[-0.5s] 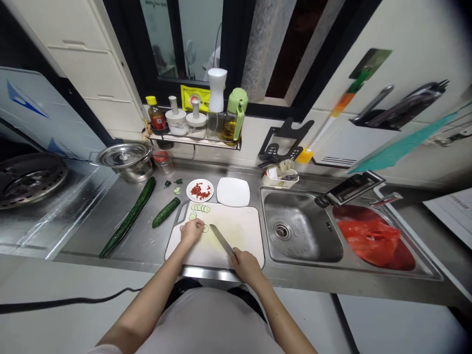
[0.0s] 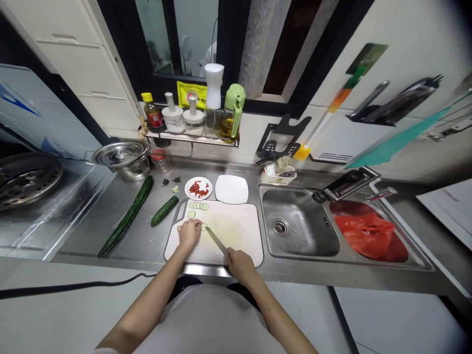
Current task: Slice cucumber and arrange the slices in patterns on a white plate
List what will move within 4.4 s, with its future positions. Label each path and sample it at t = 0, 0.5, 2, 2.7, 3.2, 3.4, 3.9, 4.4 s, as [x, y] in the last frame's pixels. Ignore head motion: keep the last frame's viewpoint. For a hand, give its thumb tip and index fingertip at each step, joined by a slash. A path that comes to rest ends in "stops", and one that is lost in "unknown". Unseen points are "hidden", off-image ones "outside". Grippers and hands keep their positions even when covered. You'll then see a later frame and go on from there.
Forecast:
kitchen knife: [220, 244] [217, 243] [215, 241] [217, 236] [219, 237] [225, 243] [228, 239] [228, 238]
round cucumber slice: [204, 226] [204, 226] [204, 226] [204, 226] [204, 227] [204, 227] [203, 227] [191, 219]
left hand: [199, 226]/[202, 225] [199, 225]/[201, 225] [199, 225]/[201, 226] [199, 226]/[201, 225] [199, 226]/[201, 225] [200, 226]/[201, 225] [199, 224]/[200, 225] [190, 217]/[190, 217]
right hand: [229, 255]/[229, 257] [230, 257]/[227, 256] [226, 254]/[222, 252] [232, 246]/[227, 245] [233, 246]/[230, 244] [231, 250]/[232, 247] [234, 250]/[234, 249] [235, 249]/[235, 249]

